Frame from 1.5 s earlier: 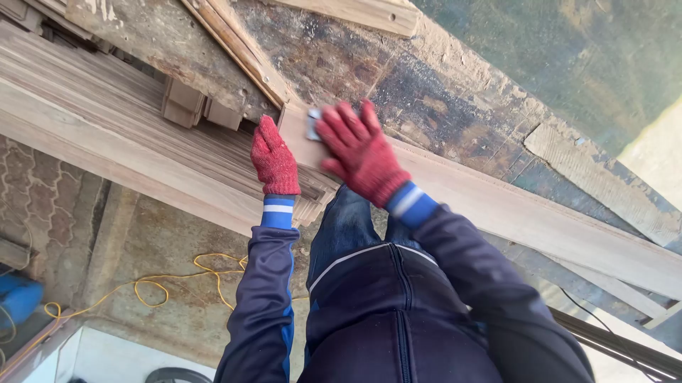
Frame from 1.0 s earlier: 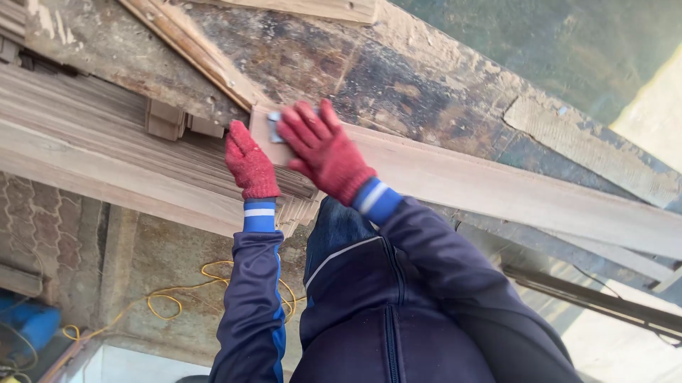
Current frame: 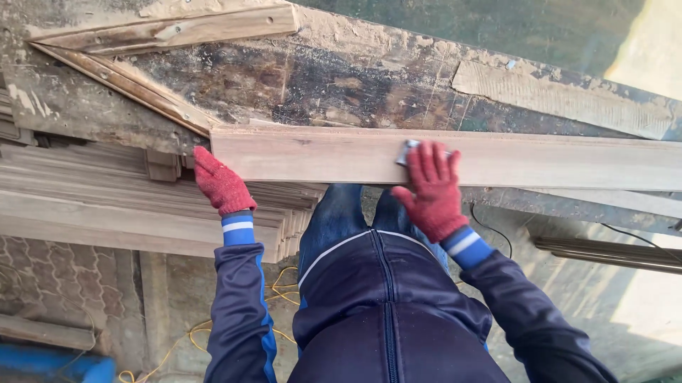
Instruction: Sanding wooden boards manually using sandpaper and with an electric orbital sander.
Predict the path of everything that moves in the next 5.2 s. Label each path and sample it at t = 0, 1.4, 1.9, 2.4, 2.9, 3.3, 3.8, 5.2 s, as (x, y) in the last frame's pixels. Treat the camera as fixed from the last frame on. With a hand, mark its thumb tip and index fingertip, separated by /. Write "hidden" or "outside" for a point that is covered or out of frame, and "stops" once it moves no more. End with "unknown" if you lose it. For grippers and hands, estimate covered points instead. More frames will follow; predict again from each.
small piece of sandpaper: (410, 153) (519, 139) (580, 136) (634, 136) (627, 161) (619, 163) (614, 164) (545, 161)
long pale wooden board: (458, 159) (491, 150) (496, 152) (497, 152) (504, 151) (488, 152) (483, 160) (473, 158)
left hand: (210, 153)/(201, 149) (439, 120)/(409, 87) (443, 124)/(416, 92) (438, 120)/(412, 90) (453, 151)/(424, 119) (451, 170)/(423, 140) (479, 166)/(441, 140) (474, 161)/(433, 137)
right hand: (389, 192)/(408, 151) (492, 168)/(523, 132) (545, 159)/(579, 129) (598, 158)/(621, 138) (599, 174)/(627, 156) (593, 182)/(621, 160) (594, 187)/(618, 160) (529, 199)/(545, 160)

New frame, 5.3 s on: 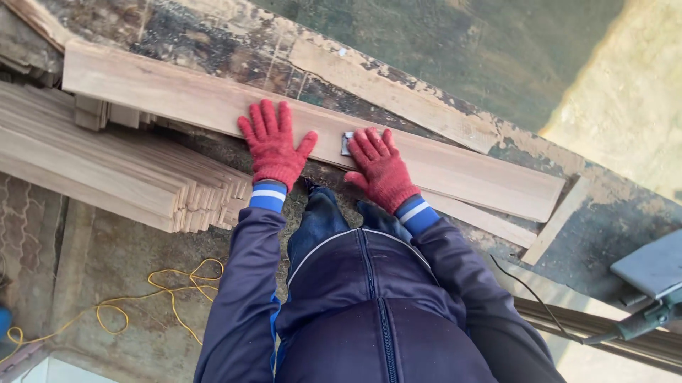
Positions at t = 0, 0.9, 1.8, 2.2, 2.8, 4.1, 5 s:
small piece of sandpaper: (350, 144) (417, 173) (407, 167) (239, 108) (167, 96) (140, 79) (360, 135)
long pale wooden board: (318, 132) (290, 127) (293, 138) (273, 128) (251, 125) (243, 116) (300, 132)
left hand: (315, 134)/(283, 105) (306, 137)/(282, 109) (183, 139)/(164, 116) (186, 135)/(169, 112) (181, 140)/(167, 113) (174, 140)/(169, 121) (188, 152)/(178, 122)
right hand: (343, 181)/(350, 142) (411, 205)/(419, 173) (393, 199)/(408, 168) (234, 147)/(243, 106) (164, 134)/(170, 94) (128, 120)/(141, 82) (345, 158)/(361, 132)

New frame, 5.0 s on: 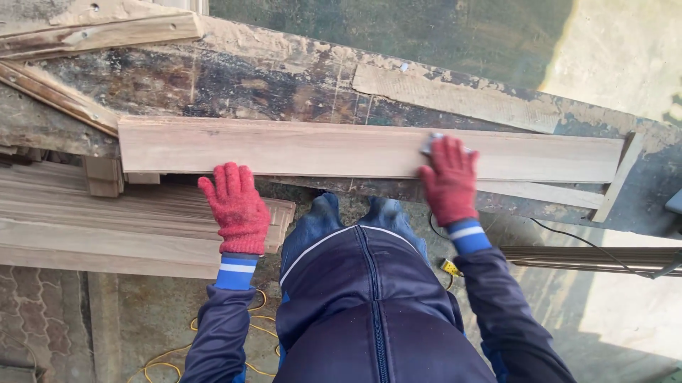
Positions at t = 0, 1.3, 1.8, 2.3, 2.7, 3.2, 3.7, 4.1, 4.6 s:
small piece of sandpaper: (432, 144) (356, 134) (259, 153) (356, 156) (476, 140) (510, 140) (527, 163) (526, 162) (540, 149)
long pale wooden board: (368, 151) (385, 150) (383, 151) (381, 150) (376, 148) (419, 144) (425, 144) stops
left hand: (255, 194)/(246, 167) (255, 196)/(244, 164) (254, 201)/(245, 168) (246, 194)/(245, 167) (258, 181)/(241, 158) (441, 148)/(420, 116) stops
right hand: (419, 168)/(432, 141) (343, 161)/(353, 131) (252, 193)/(255, 154) (337, 190)/(347, 154) (462, 159)/(477, 136) (482, 163)/(498, 135) (502, 190)/(514, 161) (493, 194)/(507, 161) (498, 178)/(522, 143)

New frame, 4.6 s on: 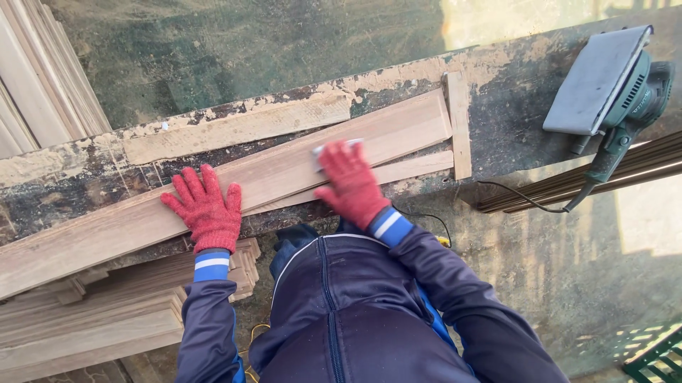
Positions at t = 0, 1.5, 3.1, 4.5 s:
small piece of sandpaper: (324, 153) (579, 151) stops
long pale wooden board: (224, 189) (275, 191) (232, 305) (125, 293)
left hand: (237, 186)/(205, 168) (306, 187)/(292, 166) (209, 333)/(214, 327) (143, 315)/(145, 316)
right hand: (314, 192)/(316, 150) (494, 144)/(531, 90) (371, 269)/(380, 260) (205, 271)/(216, 262)

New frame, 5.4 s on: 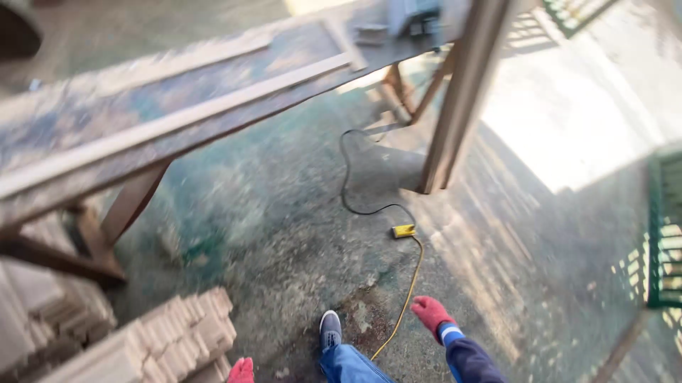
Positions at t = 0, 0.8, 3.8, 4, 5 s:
long pale wooden board: hidden hidden (377, 94) (296, 97) (306, 106)
left hand: (253, 343)/(248, 343) (365, 178)/(354, 174) (341, 81)/(339, 81) (315, 88)/(324, 107) (325, 57)/(299, 35)
right hand: (416, 305)/(414, 302) (553, 260)/(545, 260) unknown

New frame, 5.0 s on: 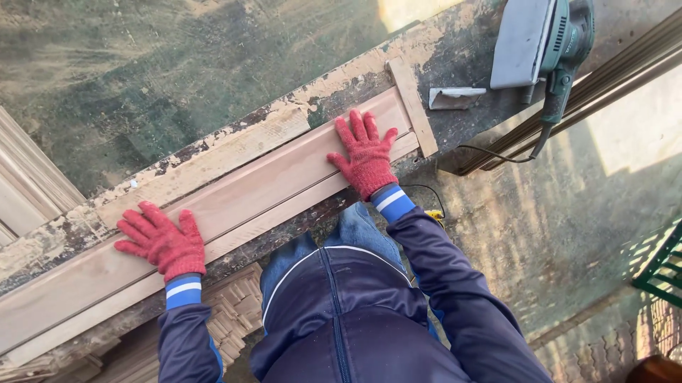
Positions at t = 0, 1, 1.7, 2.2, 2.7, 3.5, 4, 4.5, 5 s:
long pale wooden board: (208, 213) (191, 224) stops
green electric orbital sander: (546, 45) (550, 62) (548, 142) (210, 282) (151, 286) (74, 328) outside outside outside
left hand: (188, 214)/(141, 204) (245, 275)/(209, 284) (336, 277)/(325, 260) (236, 329)/(275, 269) (173, 289)/(204, 251) (84, 348)/(118, 298) (14, 366)/(34, 336) outside/(24, 342) (27, 369)/(40, 343)
right hand: (330, 160)/(339, 121) (554, 111)/(545, 104) (599, 143)/(582, 129) (273, 307)/(276, 270) (198, 298)/(181, 274) (123, 330)/(109, 306) (37, 374)/(24, 352) (23, 380)/(17, 358) (44, 380)/(33, 354)

